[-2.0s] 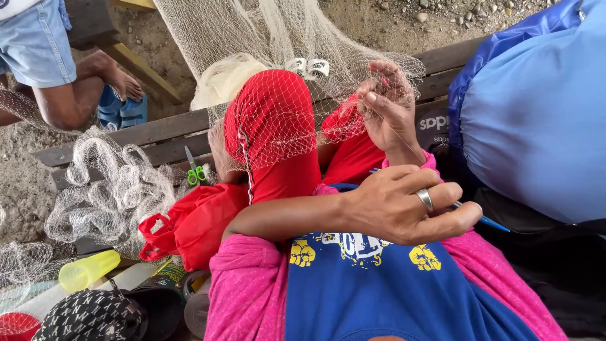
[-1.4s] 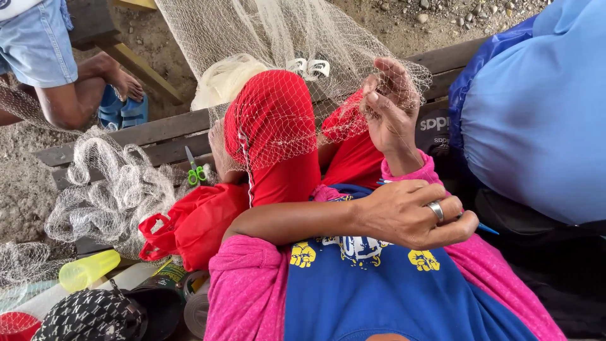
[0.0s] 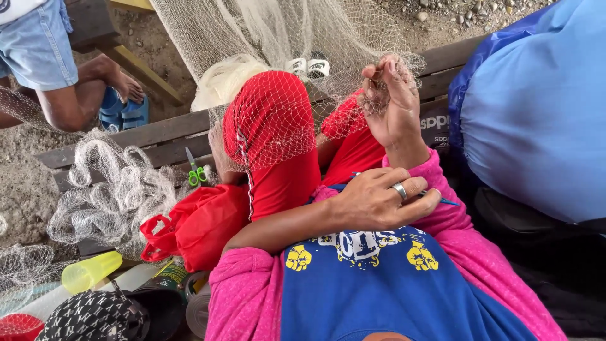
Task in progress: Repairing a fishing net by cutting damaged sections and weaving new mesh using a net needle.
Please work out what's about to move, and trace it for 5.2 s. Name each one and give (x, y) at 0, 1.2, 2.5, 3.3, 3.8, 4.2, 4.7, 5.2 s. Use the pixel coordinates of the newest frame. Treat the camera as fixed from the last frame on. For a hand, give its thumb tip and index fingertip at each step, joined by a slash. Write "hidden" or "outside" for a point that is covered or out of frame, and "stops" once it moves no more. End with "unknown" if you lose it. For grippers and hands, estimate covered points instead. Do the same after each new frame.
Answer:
white fishing net: (298, 57) (302, 58) (295, 57) (294, 55) (295, 54) (296, 55) (287, 55) (284, 57)
blue net needle: (421, 193) (458, 200) (328, 116) (338, 122) (299, 108) (314, 122) hidden hidden
left hand: (425, 189)/(437, 193) (454, 203)/(467, 202) (323, 125)/(334, 116) (334, 125)/(343, 115) (320, 107)/(320, 108) (345, 127)/(349, 129) (401, 229)/(400, 227) (414, 239)/(416, 236)
right hand: (388, 66)/(384, 70) (364, 107)/(379, 93) (358, 107)/(359, 90) (346, 104)/(353, 77) (346, 100)/(349, 72) (344, 104)/(346, 77) (344, 115)/(345, 81) (341, 118)/(343, 86)

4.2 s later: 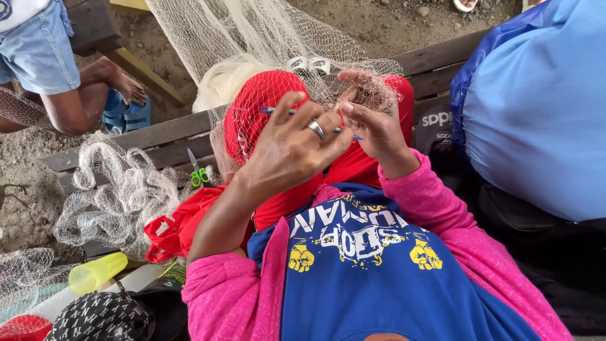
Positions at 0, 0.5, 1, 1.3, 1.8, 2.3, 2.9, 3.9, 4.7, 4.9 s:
white fishing net: (294, 55) (285, 56) (282, 58) (281, 57) (282, 56) (278, 57) (277, 60) (268, 54) (273, 49) (275, 50)
blue net needle: (312, 123) hidden hidden hidden hidden (433, 221) (354, 137) hidden hidden hidden
green-handled scissors: (197, 170) (197, 170) (197, 170) (197, 170) (197, 170) (197, 170) (197, 170) (197, 170) (188, 164) (156, 152)
left hand: (343, 128)/(348, 130) (402, 230)/(401, 228) (416, 239)/(417, 237) (422, 234)/(432, 230) (422, 227)/(434, 227) (428, 218)/(440, 215) (415, 131)/(415, 129) (213, 173)/(210, 166) (203, 174)/(194, 173) (177, 156)/(165, 154)
right hand: (343, 104)/(345, 76) (343, 115)/(343, 81) (340, 118)/(342, 86) (335, 126)/(349, 84) (359, 103)/(369, 68) (344, 107)/(363, 73) (362, 96)/(358, 97) (359, 88)/(357, 91) (369, 89)/(366, 91) (370, 89)/(366, 92)

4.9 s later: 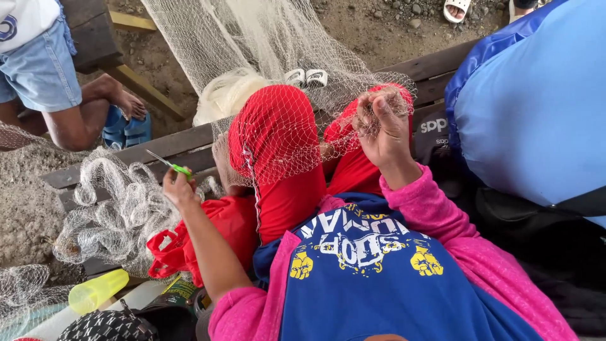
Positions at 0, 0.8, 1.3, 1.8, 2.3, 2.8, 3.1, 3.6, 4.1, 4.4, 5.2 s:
white fishing net: (284, 64) (289, 67) (291, 69) (291, 70) (288, 70) (284, 72) (289, 73) (290, 70) (289, 71) (288, 71) (294, 72)
green-handled scissors: (174, 167) (349, 162) (352, 161) (354, 158) (301, 150) (328, 123) (346, 131) (335, 115) (345, 128) (348, 125) (328, 129)
left hand: (183, 169)/(170, 168) (353, 187)/(355, 155) (353, 184)/(354, 153) (355, 180)/(353, 151) (312, 177)/(305, 139) (331, 123)/(320, 97) (335, 124)/(331, 107) (309, 122)/(307, 97) (324, 127)/(318, 107) (328, 125)/(323, 108) (294, 132)/(301, 107)
right hand: (378, 99)/(373, 102) (376, 107)/(375, 112) (376, 110)/(373, 112) (372, 112)/(369, 113) (378, 98)/(374, 104) (376, 106)/(374, 111) (371, 111)/(371, 116) (372, 107)/(370, 111) (364, 116)/(361, 119) (363, 124)/(358, 122) (380, 107)/(377, 113)

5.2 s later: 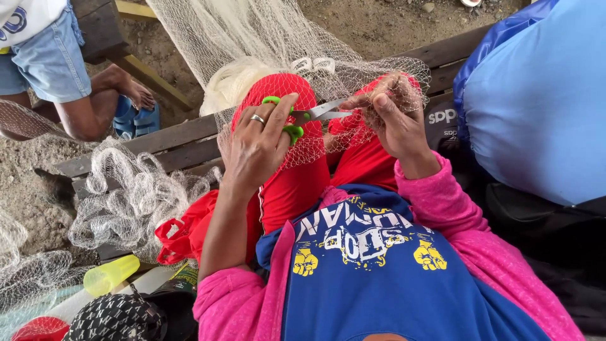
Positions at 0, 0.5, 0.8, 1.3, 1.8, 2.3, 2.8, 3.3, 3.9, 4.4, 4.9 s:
white fishing net: (289, 59) (290, 59) (291, 59) (290, 58) (287, 55) (286, 53) (292, 50) (301, 51) (292, 63) (281, 68) (278, 70)
blue net needle: hidden hidden hidden hidden hidden hidden hidden (354, 199) (266, 183) (240, 191) (248, 196)
green-handled scissors: (303, 117) (302, 115) (301, 114) (298, 111) (176, 124) (210, 170) stops
left hand: (290, 122)/(296, 95) (287, 119)/(299, 89) (285, 118)/(296, 89) (285, 115)/(291, 88) (181, 131)/(176, 125) (201, 146)/(199, 142) (400, 151)/(378, 118) (357, 193)/(366, 188) (262, 177)/(272, 175) (246, 185)/(249, 186) (256, 195)/(259, 192)
right hand: (378, 95)/(375, 102) (380, 98)/(376, 101) (377, 97)/(372, 101) (379, 102)/(371, 106) (386, 81)/(385, 90) (396, 66)/(394, 72) (390, 78)/(390, 88) (414, 56)/(407, 62) (423, 88)/(417, 88) (396, 110)/(394, 112) (387, 109)/(376, 112)

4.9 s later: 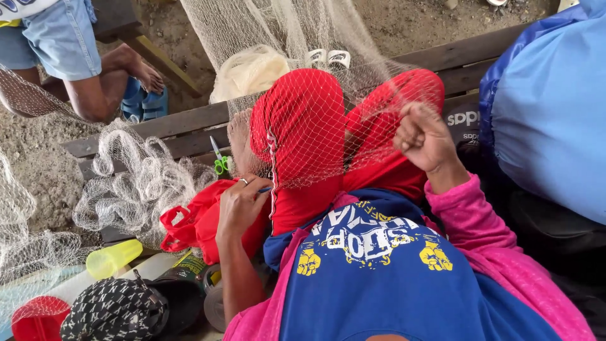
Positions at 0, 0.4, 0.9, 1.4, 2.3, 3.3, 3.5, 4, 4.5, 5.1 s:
white fishing net: (303, 62) (306, 61) (293, 58) (298, 47) (300, 16) (337, 7) (336, 8) (351, 6) outside outside
blue net needle: (261, 191) (239, 191) (256, 203) (252, 196) (256, 182) (256, 169) (229, 170) (262, 32) (204, 56) (170, 68)
left hand: (270, 190)/(273, 187) (247, 192)/(249, 189) (276, 211)/(275, 207) (269, 201)/(269, 201) (269, 189)/(273, 189) (270, 176)/(274, 171) (255, 176)/(258, 171) (293, 36)/(268, 7) (225, 48)/(221, 43) (191, 54)/(189, 53)
right hand: (415, 110)/(403, 112) (439, 94)/(433, 88) (392, 97)/(354, 102) (427, 77)/(439, 76) outside outside outside outside outside outside

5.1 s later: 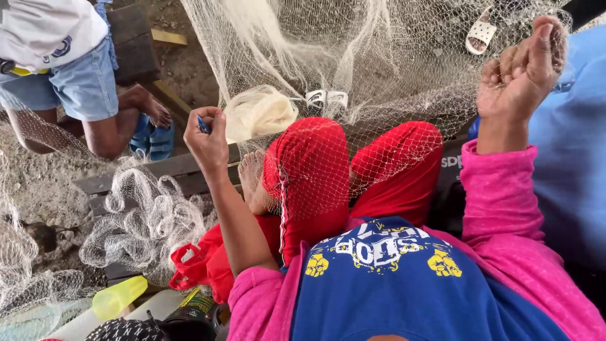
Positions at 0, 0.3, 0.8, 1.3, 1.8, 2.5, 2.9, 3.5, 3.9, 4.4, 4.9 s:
white fishing net: (341, 74) (327, 73) (323, 73) (309, 73) (301, 72) (312, 65) (316, 66) (291, 74) (309, 72) stops
blue net needle: (203, 125) (217, 120) (234, 113) (237, 116) (235, 115) (236, 122) (336, 137) (339, 174) (339, 158) (343, 156) (337, 156)
left hand: (221, 113)/(219, 113) (234, 110)/(230, 108) (249, 104)/(248, 105) (253, 107)/(250, 105) (251, 105)/(249, 103) (251, 111)/(249, 108) (373, 134)/(363, 94) (357, 169)/(374, 157) (352, 147)/(370, 132) (356, 144)/(373, 129) (350, 144)/(369, 127)
right hand: (543, 34)/(534, 24) (492, 41)/(488, 41) (475, 49)/(476, 60) (430, 50)/(431, 52) (384, 55)/(355, 69) (409, 25)/(404, 18) (408, 33)/(401, 27) (336, 89)/(320, 101) (387, 19)/(375, 34) (388, 32)/(396, 34) (411, 25)/(401, 26)

